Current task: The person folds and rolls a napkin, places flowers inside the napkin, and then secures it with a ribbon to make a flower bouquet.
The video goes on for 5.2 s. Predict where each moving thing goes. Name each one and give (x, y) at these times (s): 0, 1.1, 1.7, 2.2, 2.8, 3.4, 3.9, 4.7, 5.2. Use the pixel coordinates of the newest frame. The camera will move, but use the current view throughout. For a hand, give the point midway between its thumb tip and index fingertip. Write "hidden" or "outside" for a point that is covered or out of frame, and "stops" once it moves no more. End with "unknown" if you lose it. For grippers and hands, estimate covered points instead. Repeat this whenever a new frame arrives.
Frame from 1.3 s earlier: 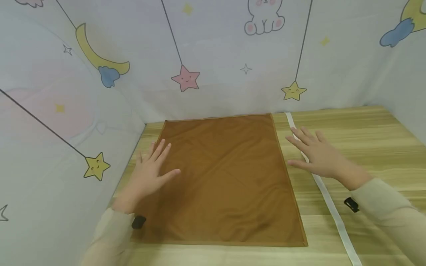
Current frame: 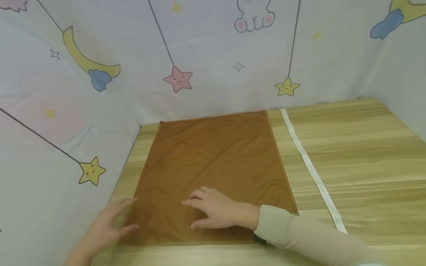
brown satin napkin: (213, 176) (213, 176) (213, 177) (214, 178) (215, 177) (216, 174) (217, 172) (220, 168) (226, 165)
left hand: (137, 211) (132, 240) (131, 240) (132, 233) (133, 219) (137, 198) (147, 175) (171, 145) (190, 130)
right hand: (183, 213) (183, 237) (187, 242) (188, 241) (190, 235) (193, 223) (201, 209) (218, 188) (230, 177)

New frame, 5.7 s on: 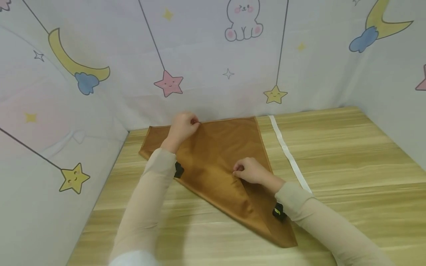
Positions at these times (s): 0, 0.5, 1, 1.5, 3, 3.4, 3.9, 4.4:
brown satin napkin: (220, 167) (224, 164) (227, 160) (228, 159) (236, 158) (240, 159) (240, 157) (234, 156)
left hand: (195, 124) (206, 116) (217, 113) (223, 111) (241, 112) (243, 114) (244, 117) (242, 121)
right hand: (230, 173) (239, 163) (247, 156) (253, 155) (265, 155) stops

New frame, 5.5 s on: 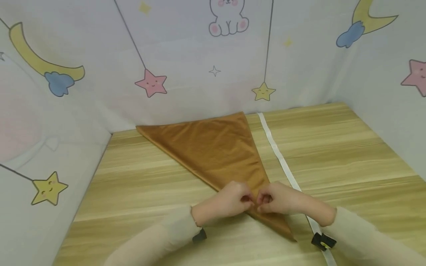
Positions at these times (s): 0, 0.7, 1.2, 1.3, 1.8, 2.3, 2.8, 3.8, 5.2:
left hand: (248, 202) (248, 214) (225, 194) (219, 190) (198, 176) (184, 165) (167, 152) (153, 140) (253, 202)
right hand: (255, 207) (266, 230) (275, 236) (274, 236) (275, 237) (276, 237) (276, 237) (278, 237) (287, 239)

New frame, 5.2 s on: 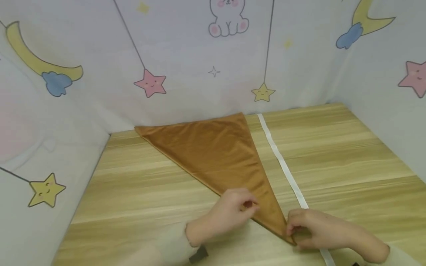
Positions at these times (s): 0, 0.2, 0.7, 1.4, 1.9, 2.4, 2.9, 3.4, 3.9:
left hand: (253, 204) (271, 228) (276, 238) (275, 237) (273, 234) (274, 235) (274, 236) (272, 233) (269, 233)
right hand: (287, 242) (287, 244) (284, 240) (279, 235) (277, 233) (280, 237) (278, 236) (274, 231) (273, 230)

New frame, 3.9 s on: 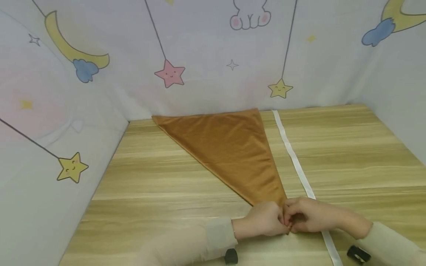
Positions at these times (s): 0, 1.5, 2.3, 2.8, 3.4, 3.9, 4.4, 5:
left hand: (278, 228) (270, 221) (268, 218) (265, 216) (262, 214) (262, 213) (259, 210) (256, 207)
right hand: (281, 226) (274, 218) (269, 214) (268, 212) (266, 209) (263, 206) (264, 205) (259, 200)

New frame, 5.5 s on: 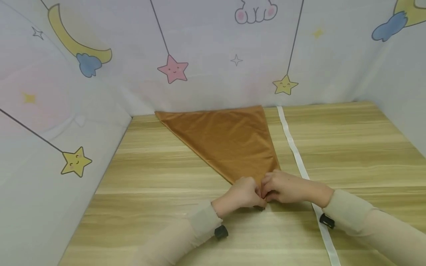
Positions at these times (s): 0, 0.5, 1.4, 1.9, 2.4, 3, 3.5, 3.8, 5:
left hand: (257, 204) (252, 202) (250, 199) (249, 199) (246, 198) (248, 201) (245, 199) (243, 196) (241, 195)
right hand: (260, 199) (259, 196) (256, 194) (251, 192) (251, 191) (250, 191) (249, 191) (247, 189) (244, 187)

